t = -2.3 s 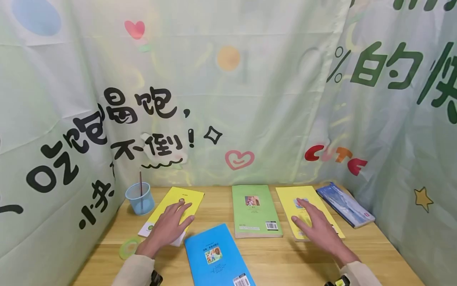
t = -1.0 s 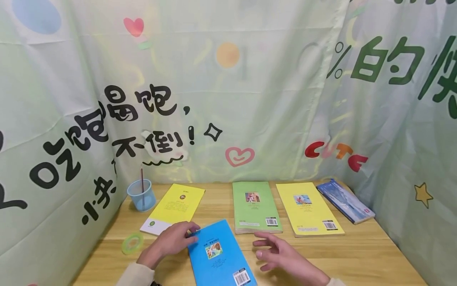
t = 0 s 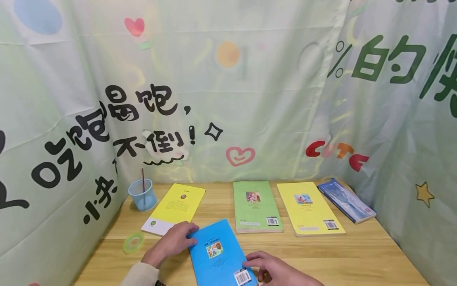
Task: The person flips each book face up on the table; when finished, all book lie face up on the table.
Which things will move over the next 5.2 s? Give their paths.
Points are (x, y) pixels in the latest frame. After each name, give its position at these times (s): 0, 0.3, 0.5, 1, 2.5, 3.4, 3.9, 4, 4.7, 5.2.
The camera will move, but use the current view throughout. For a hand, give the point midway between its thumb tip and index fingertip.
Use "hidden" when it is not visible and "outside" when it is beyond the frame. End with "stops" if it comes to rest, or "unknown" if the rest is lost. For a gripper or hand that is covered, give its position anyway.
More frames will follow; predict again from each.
blue book: (220, 257) (220, 256) (220, 255) (220, 255) (224, 246) (230, 242) (230, 240) (230, 240) (229, 237) (228, 236)
left hand: (201, 237) (202, 236) (201, 236) (201, 235) (198, 231) (199, 235) (197, 231) (197, 230) (194, 222) (192, 222)
right hand: (251, 277) (251, 276) (251, 273) (251, 268) (259, 249) (266, 234) (268, 232) (269, 231) (268, 227) (269, 228)

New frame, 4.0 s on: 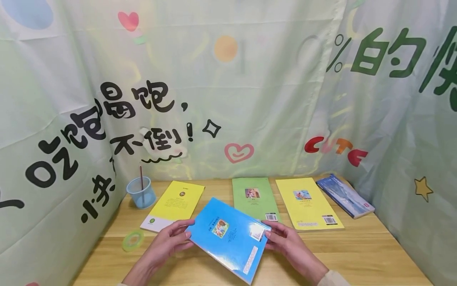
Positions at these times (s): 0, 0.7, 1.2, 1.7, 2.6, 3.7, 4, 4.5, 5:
blue book: (229, 237) (228, 234) (227, 233) (226, 230) (226, 219) (228, 230) (228, 230) (228, 236) (231, 236)
left hand: (195, 227) (193, 219) (191, 219) (188, 215) (186, 212) (192, 219) (194, 221) (192, 221) (198, 226)

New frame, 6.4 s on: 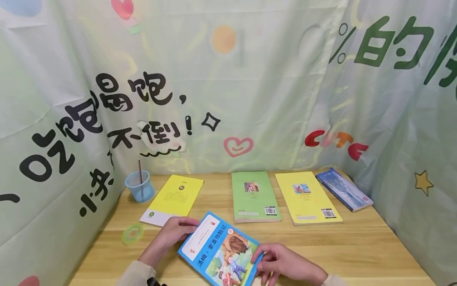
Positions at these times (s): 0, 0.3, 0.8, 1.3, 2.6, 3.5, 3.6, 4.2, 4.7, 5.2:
left hand: (200, 227) (202, 227) (203, 227) (209, 205) (240, 203) (240, 208) (240, 208) (239, 203) (239, 201) (236, 204)
right hand: (258, 267) (257, 270) (257, 270) (275, 218) (273, 183) (273, 180) (274, 180) (273, 181) (276, 182) (278, 182)

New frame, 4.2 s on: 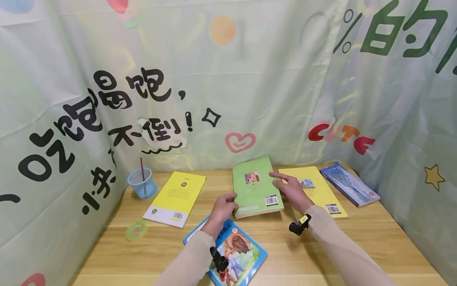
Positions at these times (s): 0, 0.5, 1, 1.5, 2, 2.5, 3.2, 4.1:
green book: (257, 187) (258, 187) (257, 193) (254, 198) (252, 200) (248, 195) (247, 193) (247, 184)
left hand: (241, 200) (241, 197) (238, 201) (231, 204) (223, 203) (215, 196) (212, 194) (210, 187)
right hand: (276, 177) (278, 178) (281, 179) (284, 178) (286, 178) (286, 177) (288, 174) (290, 173)

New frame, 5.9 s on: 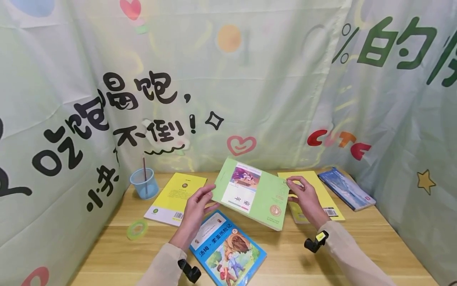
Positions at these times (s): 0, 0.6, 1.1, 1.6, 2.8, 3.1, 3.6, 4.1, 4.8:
left hand: (216, 189) (217, 189) (217, 188) (216, 189) (217, 194) (224, 198) (233, 200) (239, 202) (245, 202)
right hand: (292, 180) (288, 184) (284, 187) (284, 191) (287, 189) (291, 185) (285, 186) (281, 187) (283, 193)

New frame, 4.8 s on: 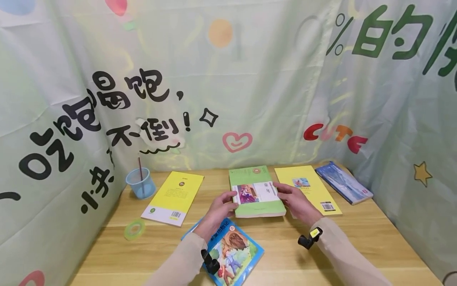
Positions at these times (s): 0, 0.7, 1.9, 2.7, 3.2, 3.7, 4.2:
left hand: (242, 199) (247, 200) (264, 192) (307, 209) (309, 215) (311, 218) (307, 209)
right hand: (280, 189) (279, 190) (311, 179) (333, 189) (333, 194) (337, 192) (334, 188)

